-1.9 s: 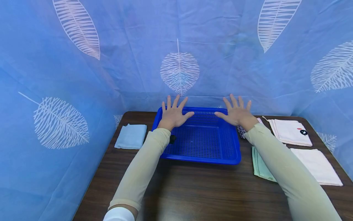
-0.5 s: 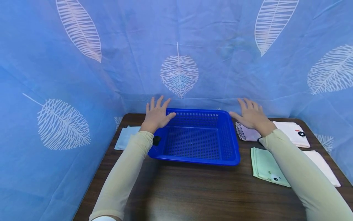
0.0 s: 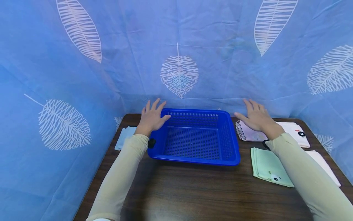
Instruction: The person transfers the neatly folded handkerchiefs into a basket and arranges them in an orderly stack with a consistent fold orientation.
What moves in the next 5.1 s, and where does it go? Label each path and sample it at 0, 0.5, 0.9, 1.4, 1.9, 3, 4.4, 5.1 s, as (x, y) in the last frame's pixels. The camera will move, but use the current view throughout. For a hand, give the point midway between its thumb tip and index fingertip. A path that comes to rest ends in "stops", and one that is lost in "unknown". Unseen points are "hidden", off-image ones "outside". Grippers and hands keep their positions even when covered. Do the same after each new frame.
right hand: (244, 106) (248, 110) (253, 114) (258, 118) (261, 124) (261, 140) (273, 153) (284, 164)

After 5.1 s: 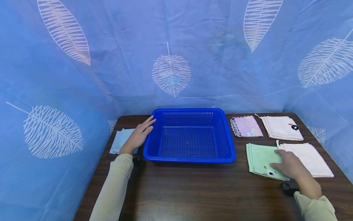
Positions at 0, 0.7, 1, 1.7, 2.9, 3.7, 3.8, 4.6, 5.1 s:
light green folded handkerchief with bear face: (265, 161) (262, 160) (262, 160) (261, 159) (262, 152) (261, 141) (260, 139) (256, 128) (252, 124)
right hand: (278, 158) (276, 157) (277, 155) (278, 158) (278, 148) (275, 138) (274, 136) (270, 124) (266, 121)

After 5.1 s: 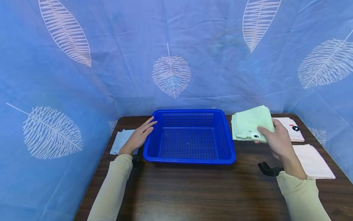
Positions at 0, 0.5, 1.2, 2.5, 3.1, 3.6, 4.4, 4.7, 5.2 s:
light green folded handkerchief with bear face: (252, 125) (244, 121) (230, 117) (212, 113) (203, 113) (198, 114) (193, 115) (191, 116) (190, 120)
right hand: (266, 122) (257, 119) (243, 114) (223, 112) (213, 111) (207, 112) (203, 112) (201, 113) (202, 116)

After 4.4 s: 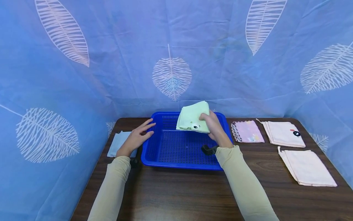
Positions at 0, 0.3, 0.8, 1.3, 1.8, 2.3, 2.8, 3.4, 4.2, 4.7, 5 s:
light green folded handkerchief with bear face: (194, 118) (191, 119) (191, 123) (188, 127) (189, 133) (192, 137) (191, 139) stops
right hand: (204, 115) (201, 116) (202, 119) (199, 124) (197, 129) (203, 131) (208, 131) (205, 132) (204, 132) (200, 130) (197, 129)

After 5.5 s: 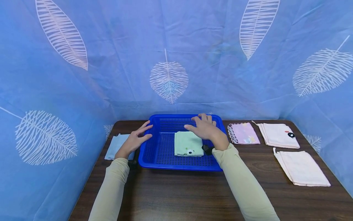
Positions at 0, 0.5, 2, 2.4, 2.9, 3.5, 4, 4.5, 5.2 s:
right hand: (192, 122) (195, 116) (215, 114) (224, 114) (232, 117) (237, 123) (238, 127) (243, 130) (245, 132)

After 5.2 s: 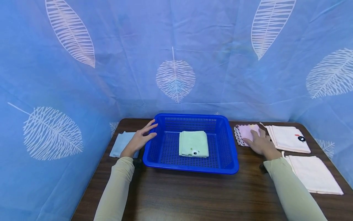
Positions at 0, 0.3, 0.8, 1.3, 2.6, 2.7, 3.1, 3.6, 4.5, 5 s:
right hand: (252, 134) (254, 134) (257, 133) (256, 133) (260, 133) (261, 133) (262, 133) (261, 133) (264, 130) (265, 127)

